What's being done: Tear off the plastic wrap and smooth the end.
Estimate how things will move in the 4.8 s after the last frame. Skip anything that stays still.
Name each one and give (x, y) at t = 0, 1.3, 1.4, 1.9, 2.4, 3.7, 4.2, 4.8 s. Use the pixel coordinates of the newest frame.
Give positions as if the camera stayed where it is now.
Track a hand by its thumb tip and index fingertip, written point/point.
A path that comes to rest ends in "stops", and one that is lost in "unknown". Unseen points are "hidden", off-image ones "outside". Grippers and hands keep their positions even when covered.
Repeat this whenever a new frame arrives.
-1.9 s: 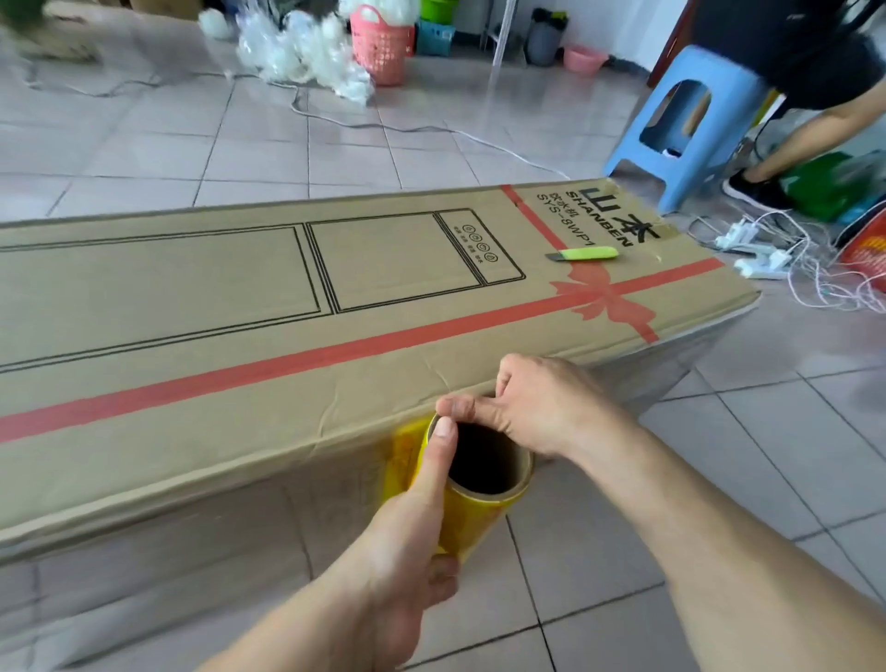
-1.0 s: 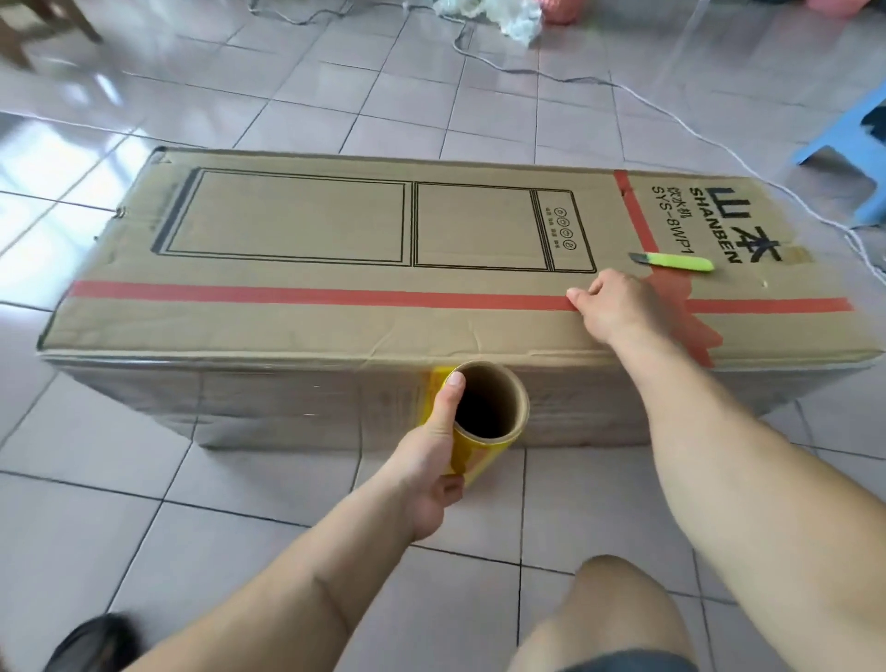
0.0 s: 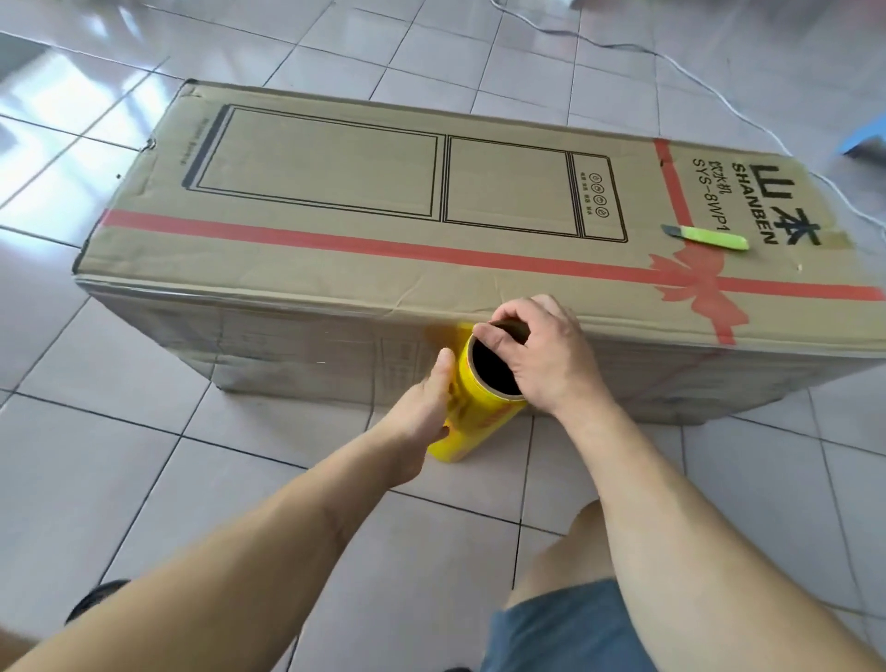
yellow roll of plastic wrap: (478, 405) (435, 421) (436, 422) (428, 426) (428, 427) (441, 424) stops
left hand: (449, 339)/(462, 367) (436, 329)/(439, 344) (438, 335)/(443, 343) (432, 337)/(431, 348) (429, 338)/(432, 347) (441, 352)/(414, 395) (437, 349)/(405, 394) (433, 358)/(404, 399)
right hand: (477, 323)/(491, 326) (434, 342)/(445, 334) (436, 341)/(450, 337) (419, 355)/(449, 365) (437, 362)/(459, 376) (454, 378)/(457, 380) (454, 376)/(452, 360) (425, 390)/(444, 371)

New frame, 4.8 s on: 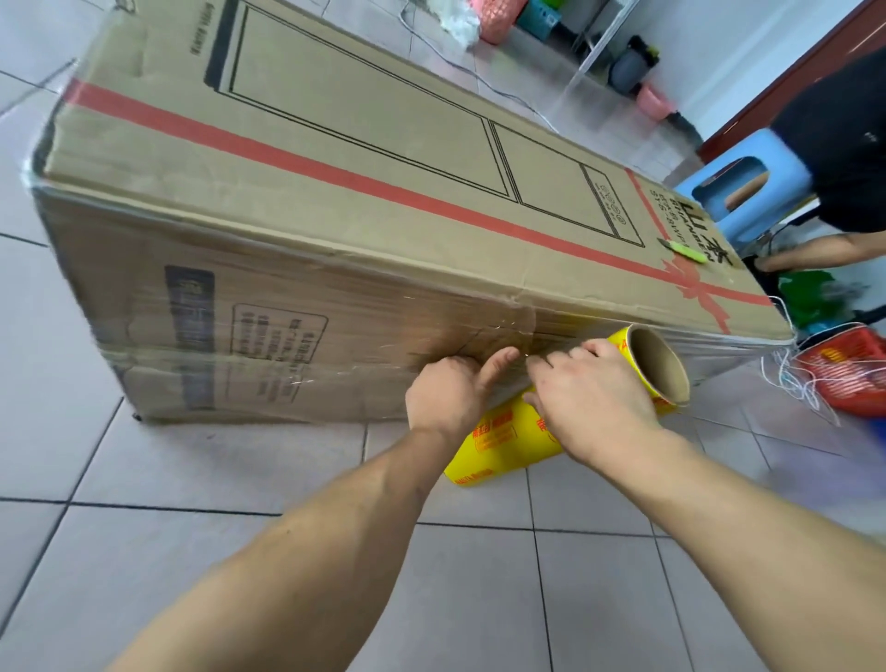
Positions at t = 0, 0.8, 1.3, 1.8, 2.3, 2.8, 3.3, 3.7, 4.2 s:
yellow roll of plastic wrap: (547, 418) (564, 421) (563, 417) stops
left hand: (516, 348)/(477, 399) (519, 356)/(476, 399) (506, 363)/(469, 409) (497, 365)/(465, 416) (493, 367)/(461, 411) (486, 376)/(450, 412) (475, 387)/(436, 421) (473, 382)/(440, 419) (467, 387)/(438, 418)
right hand: (525, 382)/(532, 362) (526, 399)/(536, 387) (520, 398)/(531, 387) (518, 405)/(527, 402) (498, 406)/(511, 401) (498, 415)/(511, 415) (493, 420)/(498, 420) (482, 413)/(484, 409) (484, 405)/(476, 404)

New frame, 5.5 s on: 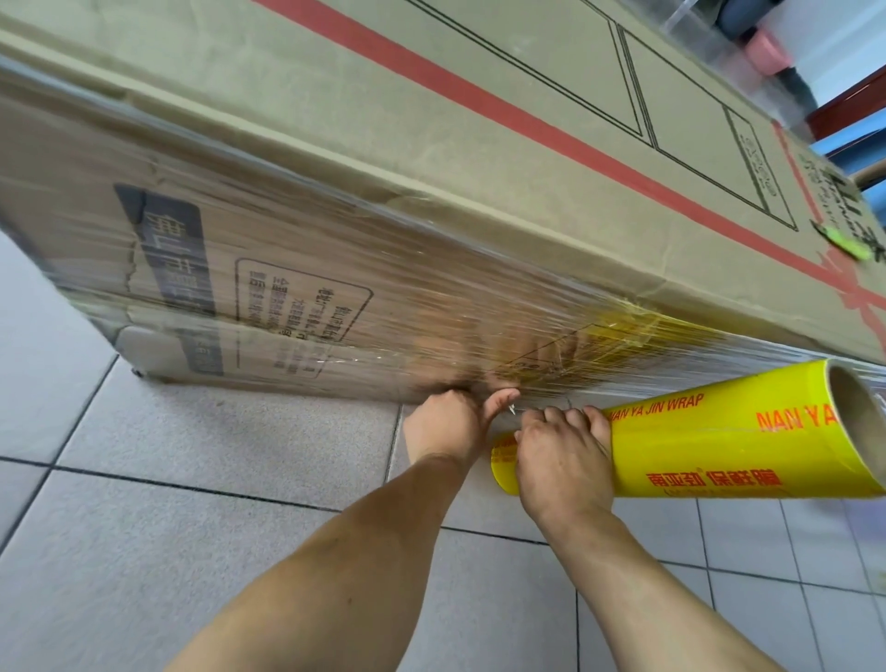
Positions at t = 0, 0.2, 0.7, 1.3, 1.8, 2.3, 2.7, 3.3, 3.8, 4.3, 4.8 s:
yellow roll of plastic wrap: (667, 443) (671, 444) (670, 447) (677, 448) (670, 448) (673, 448) (671, 450) (669, 449) (682, 451) (731, 472) (731, 472)
left hand: (517, 392)/(470, 425) (518, 402)/(472, 434) (509, 399)/(464, 422) (493, 402)/(449, 420) (489, 408)/(447, 425) (479, 406)/(440, 416) (475, 406)/(435, 412) (470, 402)/(435, 404) (474, 392)/(435, 404) (488, 378)/(456, 411) (485, 374)/(465, 419)
right hand: (529, 431)/(527, 427) (528, 429)/(527, 414) (527, 433)/(524, 408) (524, 445)/(514, 429) (494, 435)/(499, 434) (496, 453)/(496, 444) (499, 440)/(494, 435) (500, 433)/(493, 422) (485, 398)/(500, 397) (631, 289)/(585, 339) (610, 280)/(531, 322)

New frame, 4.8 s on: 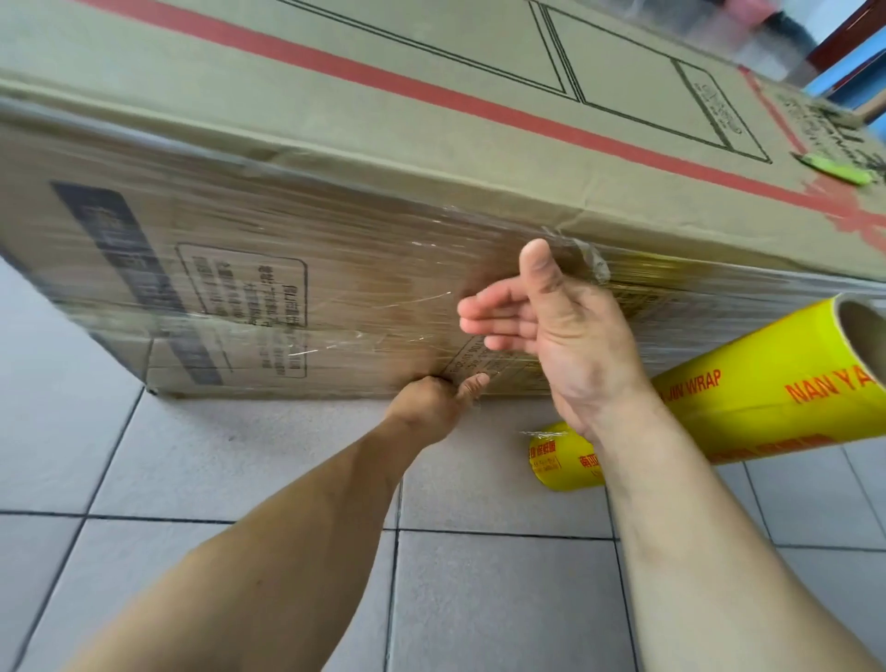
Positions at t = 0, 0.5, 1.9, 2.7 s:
left hand: (482, 371)/(469, 419) (459, 342)/(427, 402) (302, 411)/(320, 360) (332, 379)/(327, 361)
right hand: (538, 245)/(484, 304) (521, 263)/(510, 304) (392, 347)/(405, 339) (409, 374)/(409, 366)

